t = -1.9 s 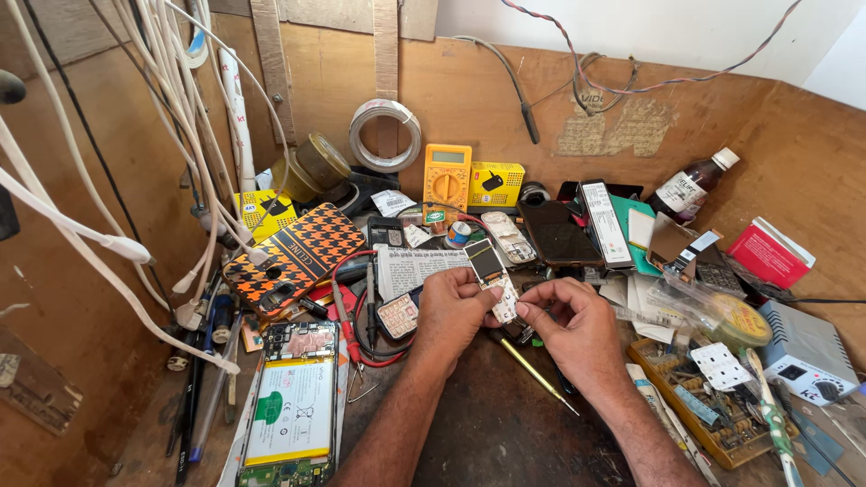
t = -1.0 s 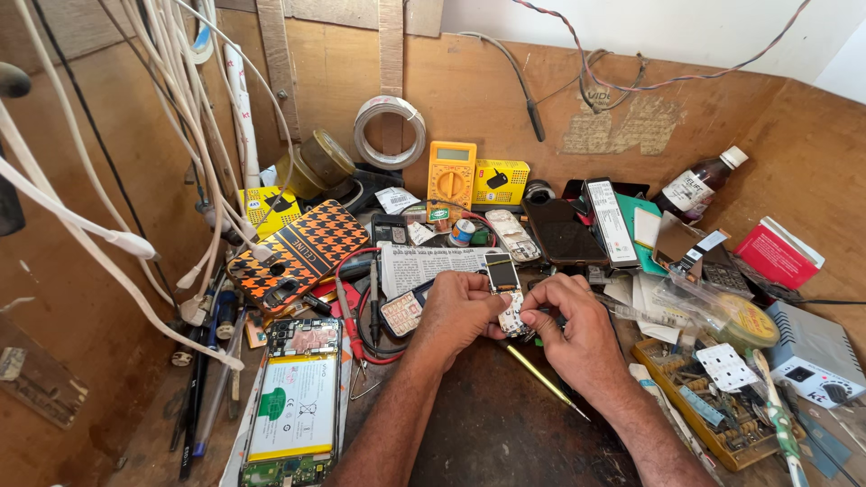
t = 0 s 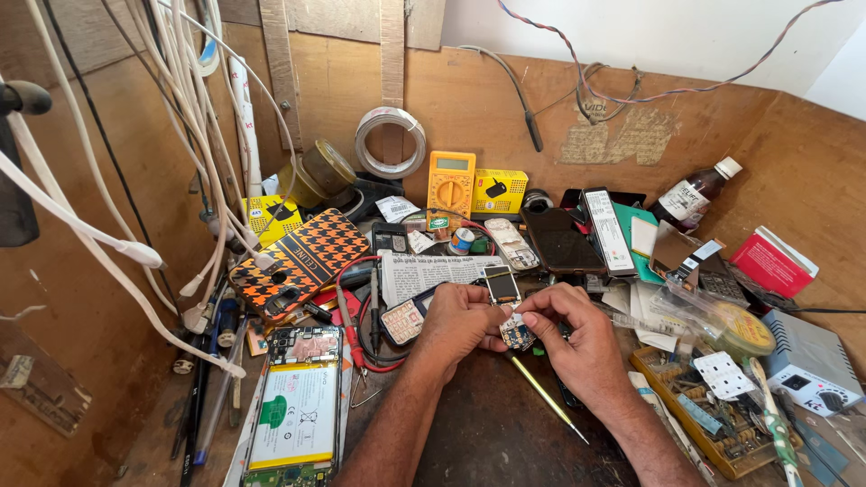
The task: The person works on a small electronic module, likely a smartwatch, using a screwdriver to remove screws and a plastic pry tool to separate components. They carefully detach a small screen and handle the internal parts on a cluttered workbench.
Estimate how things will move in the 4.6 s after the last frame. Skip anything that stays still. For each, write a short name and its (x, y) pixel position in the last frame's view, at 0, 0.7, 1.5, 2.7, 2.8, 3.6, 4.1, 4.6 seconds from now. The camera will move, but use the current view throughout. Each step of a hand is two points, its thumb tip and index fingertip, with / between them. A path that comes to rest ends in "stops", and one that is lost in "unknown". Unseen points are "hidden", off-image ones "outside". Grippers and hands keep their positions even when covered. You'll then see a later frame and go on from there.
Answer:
small phone circuit board with screen: (509, 308) (508, 309) (512, 310) (521, 309) (521, 309) (527, 314) stops
left hand: (509, 310)/(512, 310) (510, 310)/(507, 314) (509, 309)/(514, 314) (520, 334)/(527, 312) (521, 334)/(526, 310) (520, 340)/(533, 312) (533, 324)/(529, 321) (525, 309)/(518, 310)
right hand: (524, 318)/(524, 313) (525, 327)/(515, 313) (524, 322)/(531, 320) (535, 308)/(539, 305) (535, 307)/(540, 305) (534, 302)/(551, 283) stops

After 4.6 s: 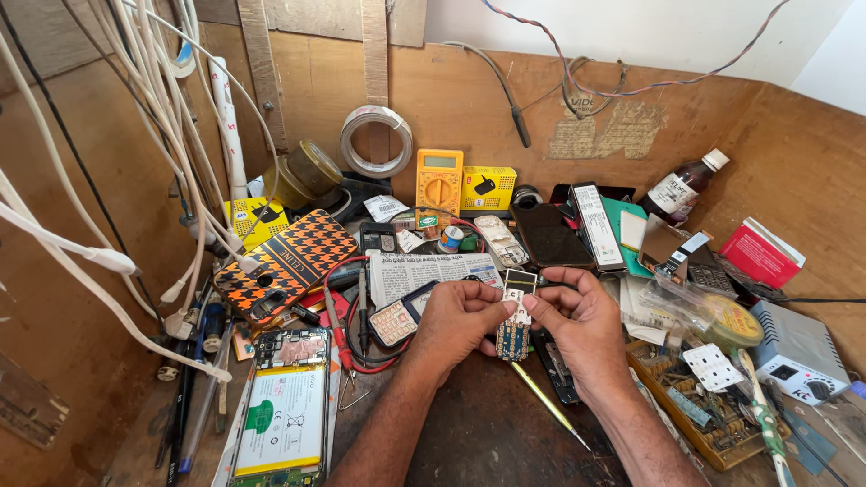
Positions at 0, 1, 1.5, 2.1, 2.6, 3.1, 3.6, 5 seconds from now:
left hand: (513, 306)/(507, 307) (511, 303)/(507, 304) (509, 301)/(503, 301) (514, 305)/(510, 304) (513, 302)/(507, 301) (508, 299)/(503, 297) (508, 303)/(504, 301) (508, 289)/(506, 290)
right hand: (528, 299)/(542, 274) (528, 298)/(541, 277) (534, 293)/(541, 276) (528, 288)/(535, 283) (527, 294)/(533, 296) (525, 298)/(530, 301) (517, 304)/(526, 305) (531, 291)/(525, 292)

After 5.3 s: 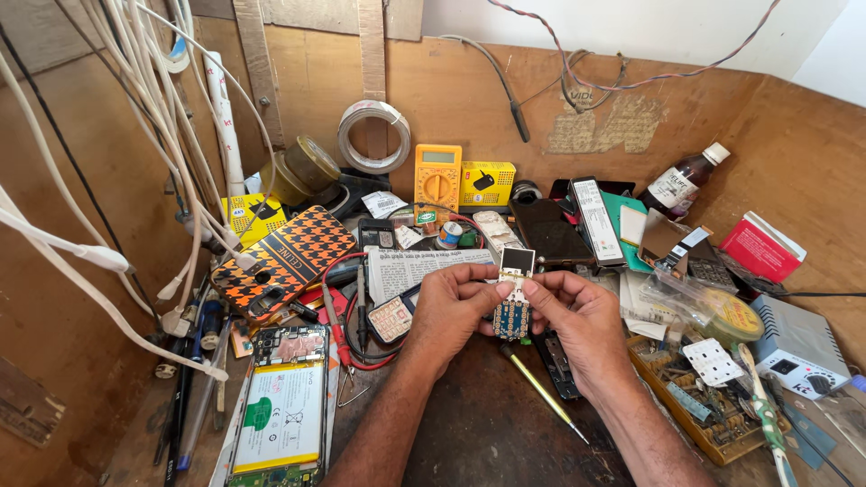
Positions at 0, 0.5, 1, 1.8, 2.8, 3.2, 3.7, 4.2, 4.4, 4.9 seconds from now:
small phone circuit board with screen: (513, 292) (525, 283) (506, 267) (487, 279) (488, 284) (495, 290) (505, 298) (517, 291) (523, 286) (519, 293)
left hand: (507, 285)/(505, 277) (497, 267)/(496, 267) (495, 262)/(499, 261) (485, 278)/(478, 261) (488, 283)/(479, 262) (496, 286)/(486, 264) (505, 294)/(509, 283) (504, 291)/(506, 282) (503, 290)/(507, 285) (503, 282)/(505, 277)
right hand: (529, 287)/(524, 286) (542, 280)/(538, 278) (515, 269)/(521, 268) (539, 272)/(539, 272) (518, 293)/(515, 288) (511, 300)/(514, 298) (516, 296)/(511, 292) (528, 294)/(526, 284) (533, 289)/(534, 280) (533, 288)/(539, 274)

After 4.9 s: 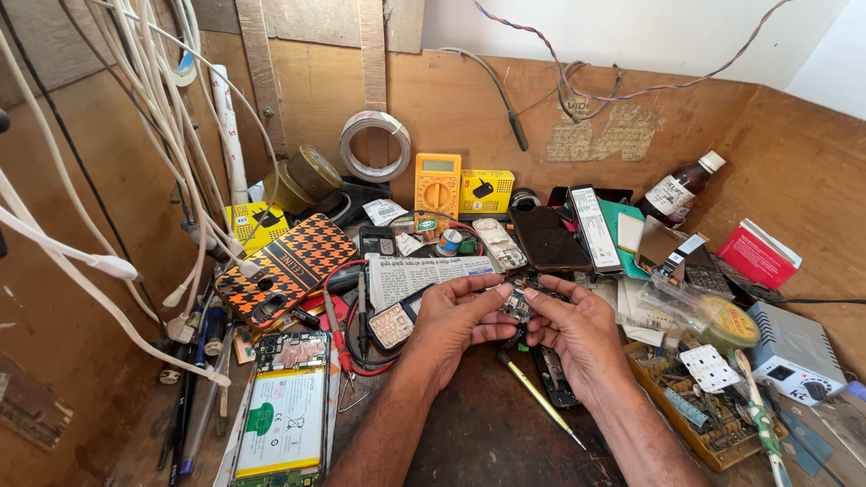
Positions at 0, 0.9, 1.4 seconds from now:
small phone circuit board with screen: (518, 299) (459, 329) (455, 360)
left hand: (503, 288)/(505, 283) (458, 317)/(449, 305) (452, 344)/(445, 333)
right hand: (532, 294)/(539, 280) (501, 365)/(519, 352) (506, 360)/(522, 352)

